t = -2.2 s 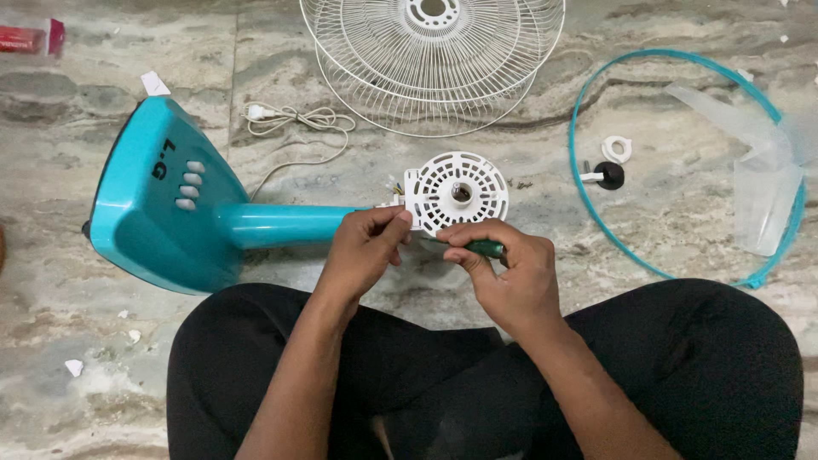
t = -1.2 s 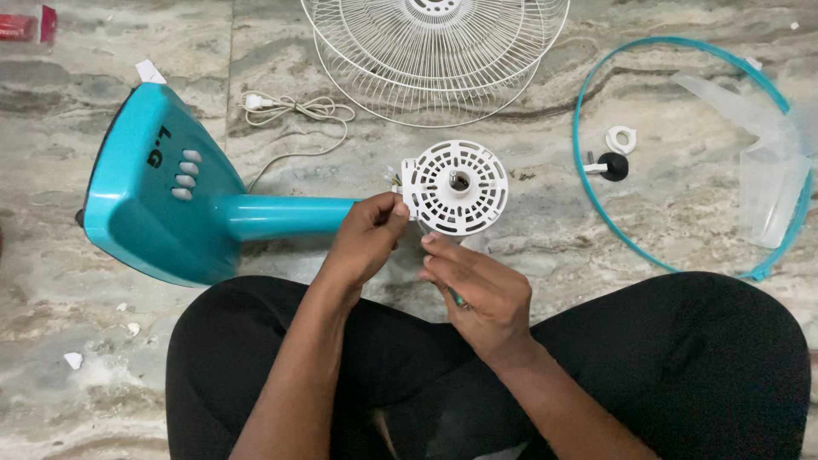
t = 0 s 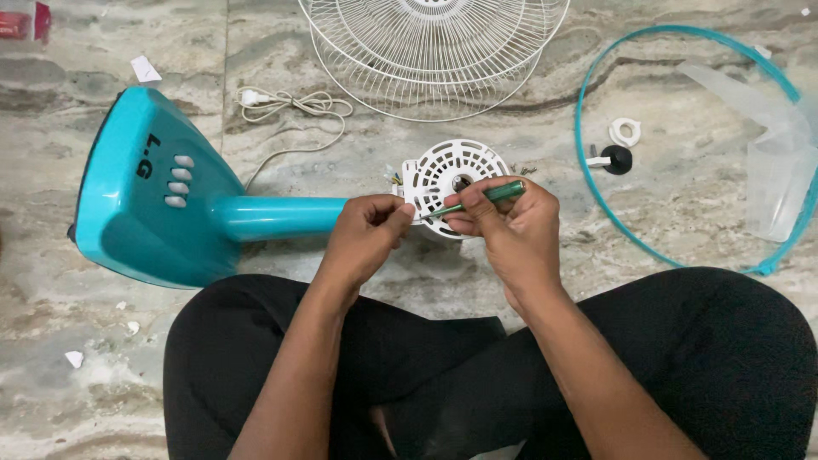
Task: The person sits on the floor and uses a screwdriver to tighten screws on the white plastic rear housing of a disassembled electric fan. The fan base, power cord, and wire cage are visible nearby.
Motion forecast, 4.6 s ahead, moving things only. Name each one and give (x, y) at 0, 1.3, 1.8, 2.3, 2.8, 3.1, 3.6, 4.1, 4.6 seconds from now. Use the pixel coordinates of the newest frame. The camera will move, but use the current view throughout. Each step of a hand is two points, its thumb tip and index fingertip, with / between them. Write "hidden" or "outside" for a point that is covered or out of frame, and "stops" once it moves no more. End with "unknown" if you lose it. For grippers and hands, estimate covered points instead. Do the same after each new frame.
green-handled screwdriver: (479, 199) (486, 203) (489, 204) (473, 215) (474, 200) (472, 203) (446, 240) (464, 224) (469, 244)
left hand: (412, 207)/(417, 221) (420, 224)/(426, 232) (410, 220)/(406, 233) (410, 204)/(404, 234) (412, 207)/(411, 234) (414, 206)/(420, 225) (416, 197)/(400, 233) (416, 201)/(413, 231) (412, 200)/(417, 222)
right hand: (467, 191)/(466, 194) (482, 184)/(480, 195) (481, 190)/(481, 196) (454, 214)/(457, 210) (462, 194)/(468, 195) (456, 198)/(463, 198) (427, 224)/(433, 236) (449, 230)/(454, 210) (448, 249)/(457, 225)

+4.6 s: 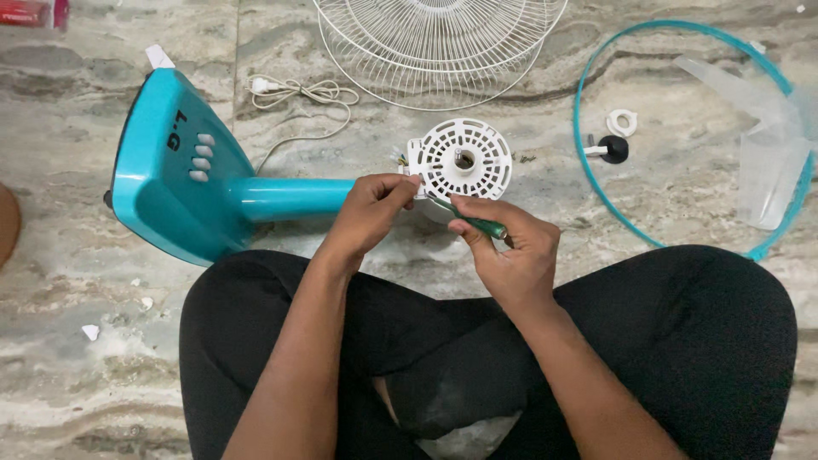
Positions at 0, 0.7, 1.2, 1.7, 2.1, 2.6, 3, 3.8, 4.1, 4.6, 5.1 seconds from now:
green-handled screwdriver: (470, 218) (483, 202) (479, 207) (476, 181) (481, 182) (484, 187) (480, 187) (484, 187) (478, 190) (485, 189) (491, 185)
left hand: (416, 181)/(420, 203) (418, 179)/(410, 211) (417, 181)/(413, 211) (420, 183)/(415, 212) (422, 183)/(407, 212) (422, 181)/(410, 204) (420, 184)/(410, 212) (421, 188)/(426, 203) (418, 188)/(420, 203) (424, 189)/(419, 205) (423, 196)/(410, 201)
right hand: (451, 224)/(460, 201) (470, 203)/(475, 197) (465, 209)/(472, 204) (468, 169)/(473, 175) (469, 171)/(476, 178) (477, 176)/(483, 179) (470, 175)/(479, 180) (474, 175)/(482, 179) (469, 183)/(480, 183) (481, 178)/(488, 182) (483, 174)/(491, 178)

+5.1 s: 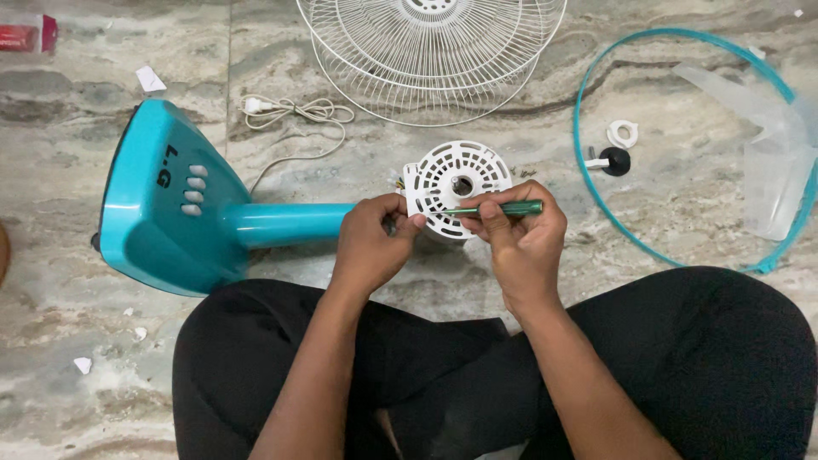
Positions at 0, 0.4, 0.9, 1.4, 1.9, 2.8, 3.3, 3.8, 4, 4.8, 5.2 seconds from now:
green-handled screwdriver: (492, 210) (493, 210) (561, 188) (572, 130) (562, 134) (532, 207) (575, 131) (553, 130) (553, 129) (539, 117) (537, 118)
left hand: (422, 219)/(409, 224) (420, 221)/(413, 222) (448, 254)/(390, 180) (486, 247)/(461, 136) (484, 247)/(463, 148) (502, 232)/(468, 149) (506, 237)/(467, 149) (506, 239)/(469, 151) stops
right hand: (483, 199)/(492, 202) (487, 198)/(492, 203) (560, 166)/(565, 178) (566, 105)/(573, 119) (549, 112)/(561, 123) (492, 185)/(510, 187) (580, 109)/(575, 104) (553, 108)/(553, 119) (548, 108)/(551, 118) (527, 100)/(542, 105) (526, 100)/(536, 102)

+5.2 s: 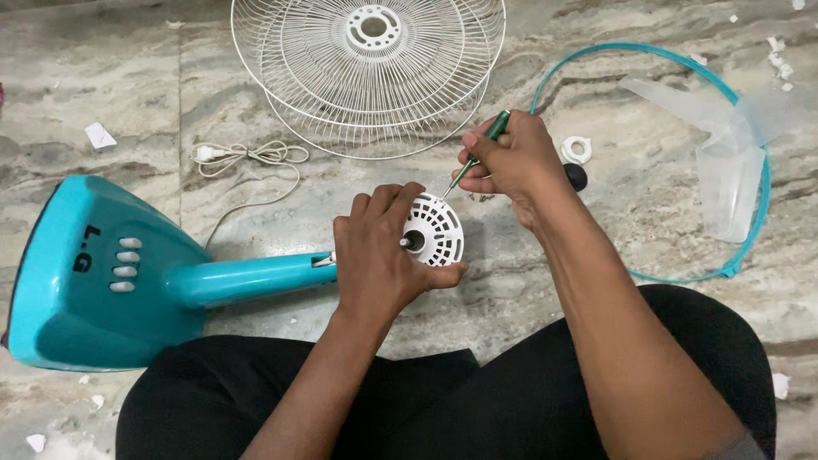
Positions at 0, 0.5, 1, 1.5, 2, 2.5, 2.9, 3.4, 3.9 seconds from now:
green-handled screwdriver: (478, 151) (480, 157) (481, 157) (482, 156) (482, 158) (477, 175) (492, 170) (496, 166) (486, 170)
left hand: (457, 280)/(418, 194) (454, 281)/(418, 194) (454, 281)/(419, 197) (457, 281)/(417, 193) (454, 289)/(420, 199) (450, 286)/(415, 201) (451, 284)/(431, 202) stops
right hand: (465, 135)/(476, 135) (465, 136)/(473, 140) (471, 135)/(482, 142) (469, 141)/(484, 143) (467, 143)/(479, 147) (470, 155)/(474, 164) (484, 150)/(493, 156) (490, 144)/(500, 148) (467, 156)/(483, 157)

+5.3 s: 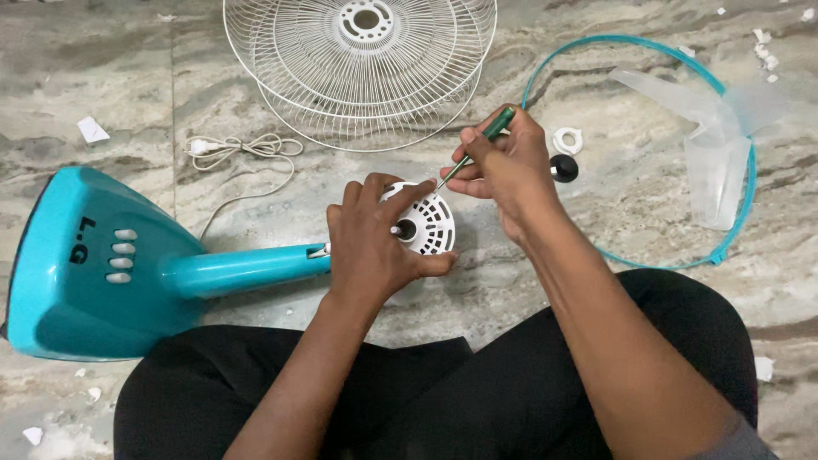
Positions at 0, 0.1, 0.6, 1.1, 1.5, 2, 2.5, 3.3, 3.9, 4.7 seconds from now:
green-handled screwdriver: (477, 147) (472, 149) (489, 230) (492, 243) (495, 245) (493, 236) (470, 215) (485, 199) (514, 176) (442, 228)
teal fan body with white motor housing: (206, 273) (206, 272) (202, 273) (200, 273) (201, 272) (202, 273) (202, 273) (201, 272) (201, 274) (186, 274)
left hand: (450, 268)/(432, 188) (453, 261)/(430, 185) (435, 286)/(425, 182) (434, 282)/(417, 173) (429, 259)/(414, 169) (431, 253)/(413, 178) (401, 301)/(383, 159) (402, 292)/(372, 152) (397, 227)/(402, 215) (388, 225)/(394, 212)
right hand: (464, 131)/(479, 137) (454, 138)/(468, 141) (459, 206)/(459, 213) (435, 227)/(448, 223) (439, 254)/(444, 226) (443, 253)/(441, 227) (421, 277)/(446, 177) (439, 220)/(456, 168) (488, 178)/(489, 164) (396, 281)/(395, 187)

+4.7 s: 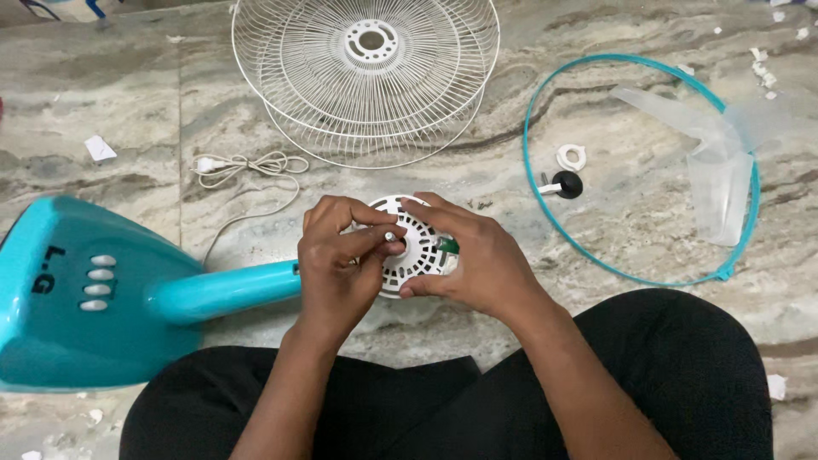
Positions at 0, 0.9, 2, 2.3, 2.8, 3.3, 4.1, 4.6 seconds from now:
green-handled screwdriver: (450, 247) (457, 241) (452, 244) (457, 237) (456, 244) (527, 199) (484, 224) (472, 230)
left hand: (396, 244)/(403, 232) (386, 239)/(395, 228) (380, 237)/(391, 225) (382, 239)/(392, 225) (382, 240)/(394, 225) (388, 240)/(397, 229) (396, 240)/(400, 233) (400, 248)/(406, 238)
right hand: (404, 300)/(403, 205) (416, 314)/(412, 191) (413, 315)/(415, 190) (413, 307)/(420, 173) (408, 296)/(414, 198) (494, 207)/(499, 205) (480, 256)/(448, 198) (424, 254)/(418, 220)

